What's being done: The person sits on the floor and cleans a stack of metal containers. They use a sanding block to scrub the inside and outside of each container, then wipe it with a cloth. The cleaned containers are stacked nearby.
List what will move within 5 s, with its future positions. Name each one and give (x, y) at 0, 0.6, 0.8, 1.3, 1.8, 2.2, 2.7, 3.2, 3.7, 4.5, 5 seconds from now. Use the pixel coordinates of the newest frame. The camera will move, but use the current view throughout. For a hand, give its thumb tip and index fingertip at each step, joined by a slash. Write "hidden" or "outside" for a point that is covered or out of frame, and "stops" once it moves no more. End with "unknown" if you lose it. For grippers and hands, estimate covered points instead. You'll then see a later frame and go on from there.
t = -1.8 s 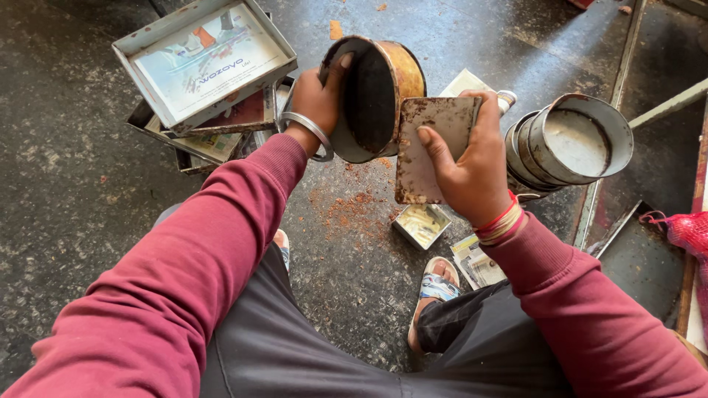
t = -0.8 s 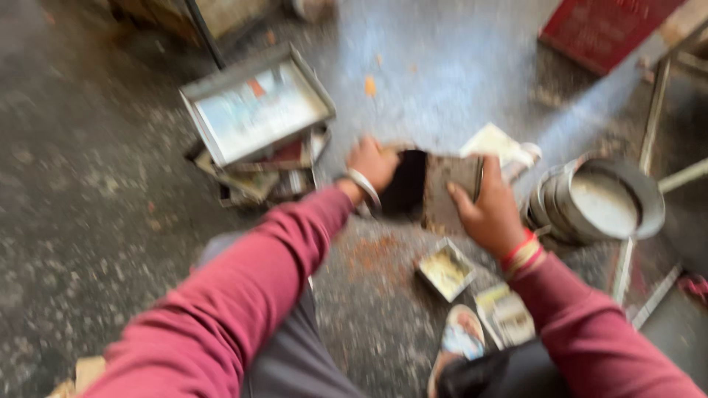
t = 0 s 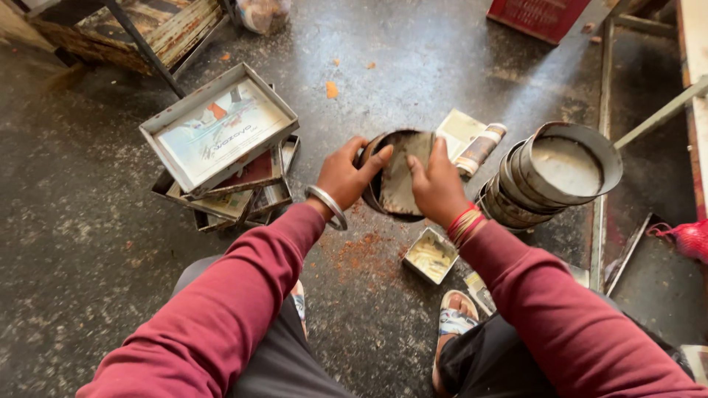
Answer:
round metal tin with yellowed sides: (382, 177) (393, 180) (396, 165) (389, 171) (401, 145) (399, 169) (404, 158) (388, 170) (380, 176) (393, 181) (392, 177)
rusty flat metal scraper: (405, 172) (387, 165) (406, 154) (410, 155) (416, 140) (421, 153) (406, 146) (396, 160) (390, 167) stops
left hand: (389, 153)/(374, 155) (383, 145)/(382, 148) (390, 158)/(382, 144) (381, 153)/(380, 124) (391, 160)/(375, 112) (383, 157)/(385, 128) (396, 154)/(391, 117) (372, 142)/(368, 107) (353, 133)/(372, 130) (356, 139)/(380, 133) (350, 139)/(377, 129)
right hand: (411, 159)/(427, 149) (394, 169)/(406, 147) (402, 156)/(417, 135) (410, 147)/(428, 127) (412, 137)/(433, 118) (419, 143)/(438, 120) (406, 141)/(426, 119) (394, 155)/(410, 136) (390, 159)/(408, 142) (393, 168)/(409, 146) (391, 165)/(408, 144)

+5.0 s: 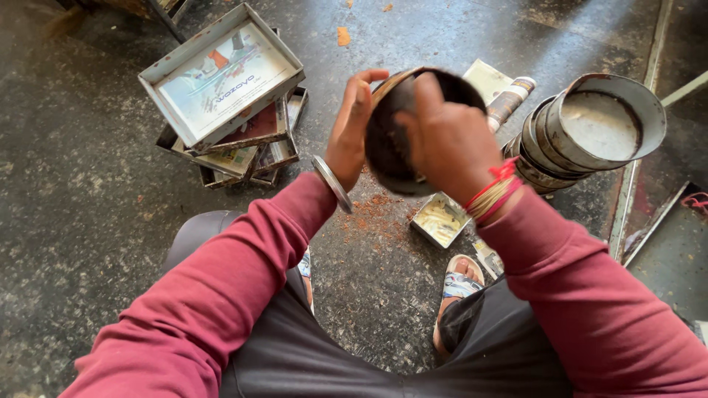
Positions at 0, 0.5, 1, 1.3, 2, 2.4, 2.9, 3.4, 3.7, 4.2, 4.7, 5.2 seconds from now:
round metal tin with yellowed sides: (398, 130) (390, 151) (384, 139) (377, 138) (380, 120) (386, 133) (379, 148) (379, 163) (361, 137) (357, 134) (319, 110) (330, 107)
rusty flat metal scraper: (398, 119) (385, 134) (377, 131) (366, 132) (434, 131) (431, 130) (456, 115) (404, 126) (412, 129) (432, 103) (406, 100) (428, 85)
left hand: (350, 84)/(385, 73) (343, 86)/(375, 79) (319, 81)/(364, 66) (327, 77)/(360, 65) (390, 122)/(365, 47) (404, 121)/(367, 51) (376, 113)/(376, 107) (377, 123)/(382, 133) (356, 101)/(361, 110) (340, 97)/(353, 95) (277, 91)/(295, 84) (297, 79)/(309, 60)
right hand: (398, 116)/(418, 91) (389, 137)/(407, 117) (387, 124)/(402, 109) (381, 124)/(393, 115) (432, 119)/(455, 112) (438, 130)/(455, 125) (468, 93)/(475, 90) (427, 127)/(402, 123) (428, 133)/(405, 123) (439, 99)/(423, 92) (419, 96)/(398, 87) (444, 86)/(423, 72)

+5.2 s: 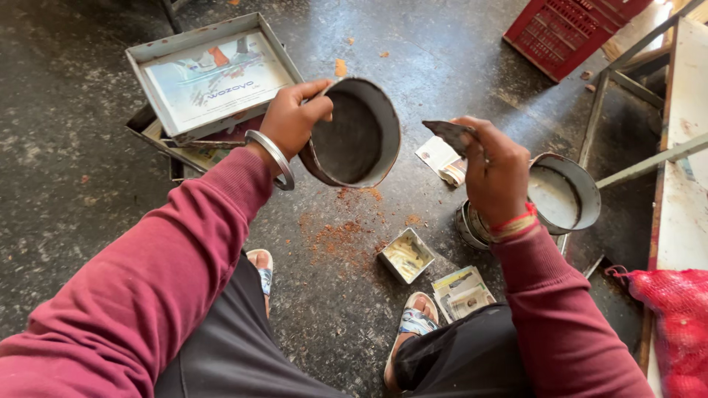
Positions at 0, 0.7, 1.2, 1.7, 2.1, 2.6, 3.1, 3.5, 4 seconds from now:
round metal tin with yellowed sides: (351, 133) (351, 153) (344, 183) (349, 194) (354, 186) (348, 198) (346, 186) (358, 178) (358, 166)
rusty flat metal scraper: (451, 135) (416, 156) (376, 195) (386, 174) (394, 214) (385, 195) (377, 215) (391, 200) (395, 196)
left hand: (328, 100)/(339, 86) (352, 129)/(342, 107) (360, 151)/(335, 153) (367, 161)/(347, 162) (369, 163)/(354, 147) (368, 169)/(358, 160) (362, 160)/(356, 140) (364, 156)/(360, 134) (361, 144)/(357, 120)
right hand: (465, 140)/(450, 123) (429, 161)/(415, 146) (387, 196)/(368, 192) (403, 181)/(390, 173) (388, 193)/(399, 187) (390, 197)/(380, 176) (394, 201)/(382, 179) (396, 199)/(389, 176) (402, 196)/(400, 175)

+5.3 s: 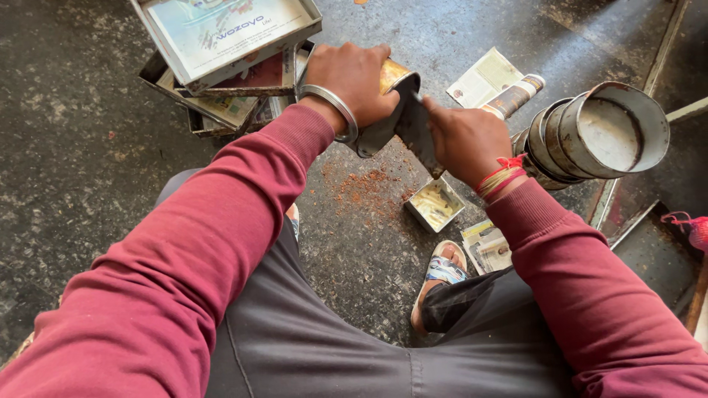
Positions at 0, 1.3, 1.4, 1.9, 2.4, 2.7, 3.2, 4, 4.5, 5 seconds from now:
round metal tin with yellowed sides: (385, 108) (377, 81) (380, 90) (394, 154) (389, 102) (383, 71) (377, 27) (422, 97) (430, 96) (423, 102)
rusty flat metal scraper: (418, 135) (402, 130) (412, 136) (439, 105) (477, 70) (478, 79) (442, 102) (444, 83) (481, 61) (476, 60)
left hand: (393, 95)/(380, 63) (365, 49)/(362, 48) (367, 55)/(366, 56) (386, 107)/(385, 119) (361, 65)/(389, 60) (343, 37)/(354, 48) (335, 11)/(343, 16) (420, 79)/(384, 34) (416, 74)/(402, 40) (402, 75)/(405, 86)
right hand: (428, 133)/(418, 111) (434, 135)/(406, 122) (437, 139)/(411, 124) (471, 113)/(434, 93) (478, 87)/(467, 59) (478, 89)/(469, 61) (446, 115)/(433, 90) (456, 94)/(469, 82) (476, 69)/(483, 39) (473, 69)/(476, 41)

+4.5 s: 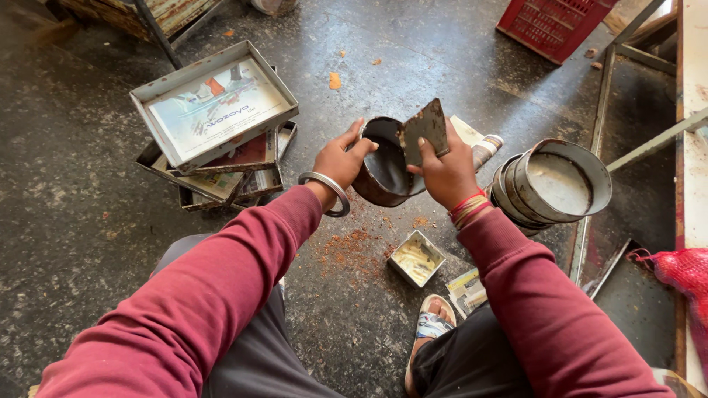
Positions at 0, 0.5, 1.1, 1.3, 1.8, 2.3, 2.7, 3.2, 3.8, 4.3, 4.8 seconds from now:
round metal tin with yellowed sides: (386, 163) (381, 168) (381, 176) (377, 193) (381, 171) (382, 195) (379, 178) (373, 197) (380, 193) (362, 165) (367, 158)
rusty flat metal scraper: (424, 133) (419, 132) (417, 135) (404, 149) (422, 131) (407, 130) (426, 136) (403, 151) (411, 145) (418, 139) (389, 157)
left hand: (372, 146)/(360, 120) (360, 147)/(365, 155) (357, 154)/(355, 162) (356, 157)/(354, 165) (357, 151)/(357, 160) (359, 164)/(359, 174) (353, 155)/(353, 167) (349, 165)/(346, 176) (357, 170)/(357, 179) (354, 145)/(358, 123) (359, 133)/(355, 104)
right hand: (420, 139)/(423, 115) (417, 139)/(417, 117) (417, 142)/(416, 119) (406, 155)/(400, 130) (421, 139)/(421, 118) (417, 139)/(414, 116) (425, 141)/(422, 126) (404, 158)/(399, 138) (411, 152)/(407, 139) (425, 142)/(429, 128) (397, 163)/(403, 141)

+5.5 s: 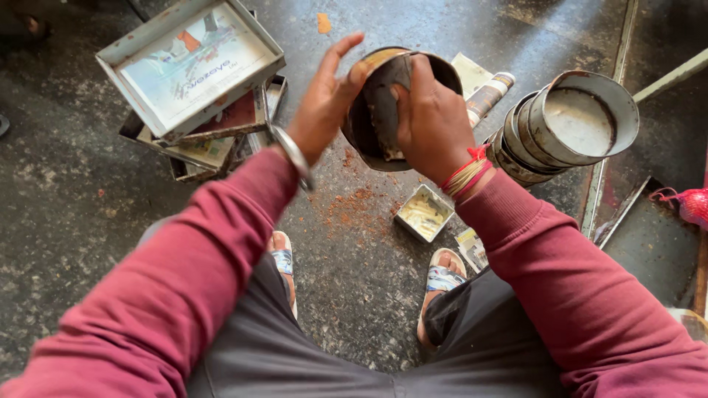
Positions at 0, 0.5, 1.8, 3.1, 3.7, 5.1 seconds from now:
round metal tin with yellowed sides: (382, 111) (385, 102) (300, 209) (294, 142) (298, 159) (295, 149)
rusty flat metal scraper: (387, 105) (391, 93) (402, 174) (371, 110) (411, 98) (439, 80)
left hand: (355, 70)/(364, 42) (355, 65)/(353, 19) (281, 174)/(306, 136) (285, 75)/(303, 71) (295, 100)/(314, 100) (253, 118)/(255, 106)
right hand: (392, 94)/(404, 77) (379, 87)/(398, 67) (393, 155)/(414, 142) (361, 88)/(374, 72) (381, 90)/(422, 58) (426, 62)/(459, 28)

